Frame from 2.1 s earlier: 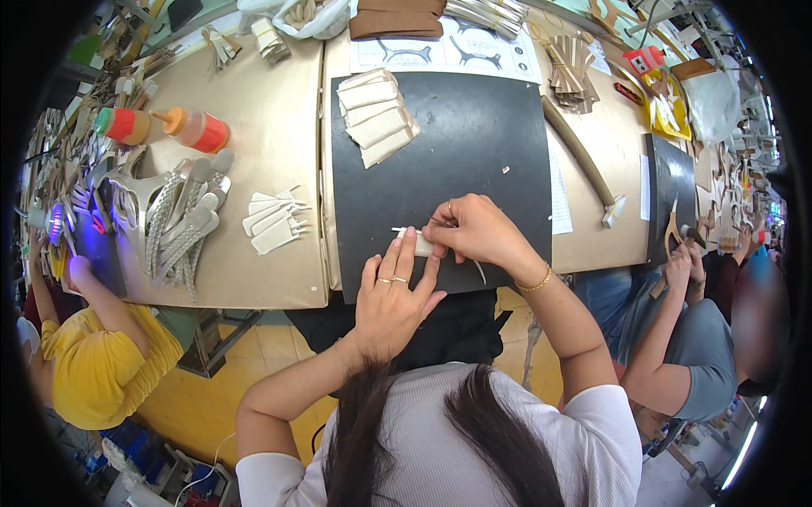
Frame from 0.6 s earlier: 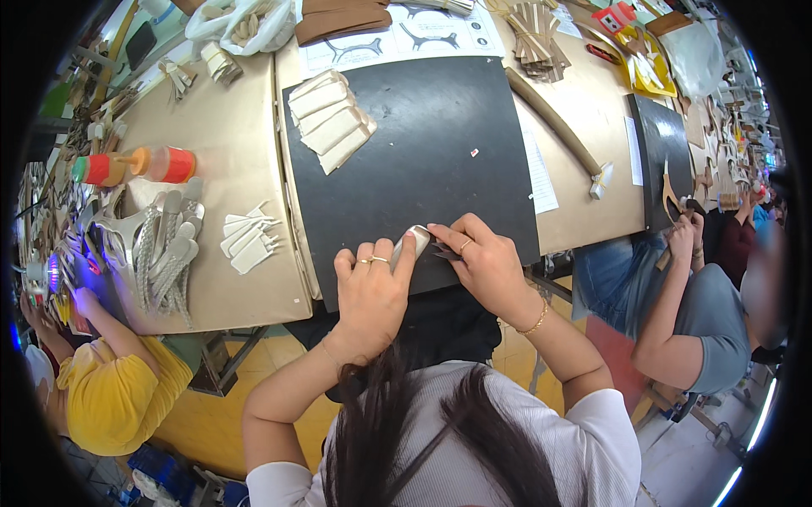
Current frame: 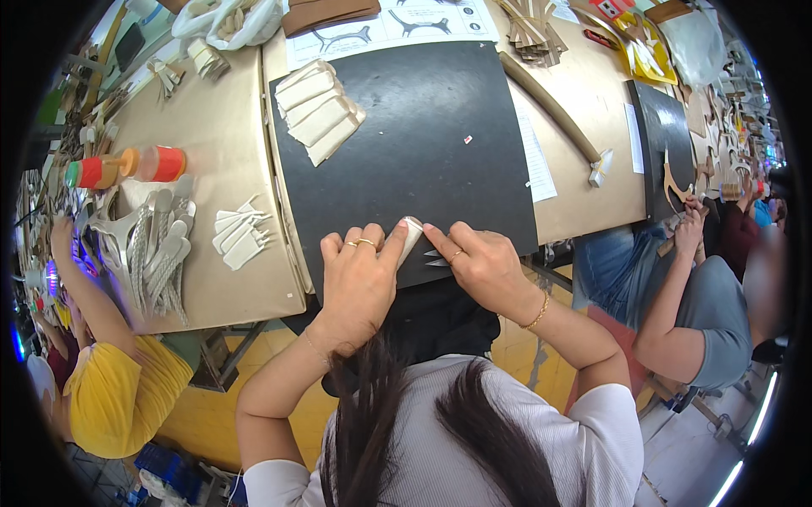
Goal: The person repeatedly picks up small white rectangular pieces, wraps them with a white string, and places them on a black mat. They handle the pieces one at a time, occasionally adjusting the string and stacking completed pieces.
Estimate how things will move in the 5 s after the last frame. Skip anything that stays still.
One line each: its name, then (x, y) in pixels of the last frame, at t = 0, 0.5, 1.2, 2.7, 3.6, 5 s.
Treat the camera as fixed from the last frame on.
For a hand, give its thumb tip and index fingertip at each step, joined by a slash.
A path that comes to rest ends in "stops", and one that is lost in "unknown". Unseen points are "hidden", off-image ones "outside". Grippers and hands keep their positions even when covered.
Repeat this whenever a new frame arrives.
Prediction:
white rectangular piece with string edging: (407, 238) (401, 243) (403, 248) (399, 240) (395, 235) (279, 232)
purple thread snips: (439, 259) (433, 260) (450, 232) (413, 276) (434, 274) (448, 187)
left hand: (393, 250)/(402, 225) (397, 249)/(407, 222) (387, 244)/(392, 223) (378, 207)/(375, 205) (392, 260)/(399, 233) (283, 252)/(262, 236)
right hand: (449, 254)/(431, 224) (446, 255)/(425, 224) (437, 232)/(433, 213) (423, 265)/(426, 260) (443, 261)/(436, 248) (437, 190)/(436, 165)

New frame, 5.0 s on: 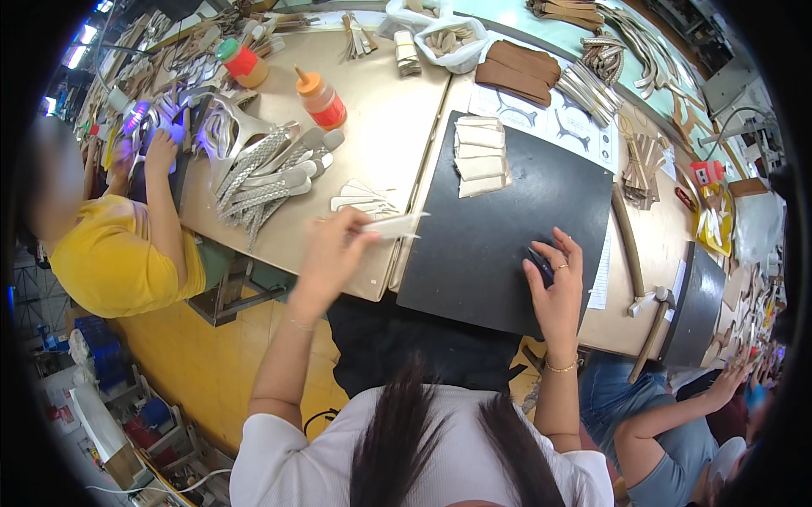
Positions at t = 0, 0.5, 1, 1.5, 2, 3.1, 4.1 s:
stack of white string-edged pieces: (362, 202) (362, 218) (440, 223) (496, 238) (498, 243) (503, 240) (472, 248)
purple thread snips: (539, 265) (551, 271) (562, 278) stops
left hand: (385, 244)/(373, 221) (360, 237)/(353, 199) (416, 241)/(417, 207) (469, 248)/(473, 218) (477, 256)/(477, 226) (474, 250)/(481, 225) (427, 222)/(461, 232)
right hand: (526, 264)/(535, 245) (512, 272)/(519, 254) (508, 275)/(518, 261) (534, 256)/(558, 217) (575, 242)/(574, 211) (572, 235)/(550, 200) (460, 270)/(454, 237)

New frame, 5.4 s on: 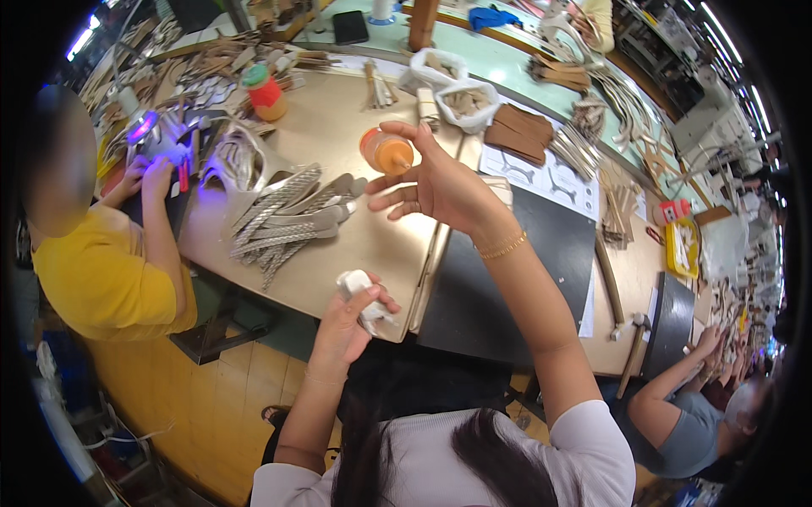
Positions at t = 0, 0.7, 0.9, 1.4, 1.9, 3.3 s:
stack of white string-edged pieces: (363, 299) (474, 296) (474, 302) (476, 303) (466, 304) (466, 211)
glue bottle with orange nozzle cap: (387, 151) (484, 293) (487, 296) (487, 298) (477, 296) (472, 288)
left hand: (372, 288)/(377, 279) (499, 299)/(497, 284) (500, 303)/(500, 287) (501, 305)/(500, 290) (493, 308)/(490, 291) (473, 218)/(465, 207)
right hand: (423, 122)/(380, 133) (524, 282)/(490, 270) (518, 304)/(519, 280) (517, 297)/(528, 292) (587, 276)/(567, 275) (499, 249)/(492, 222)

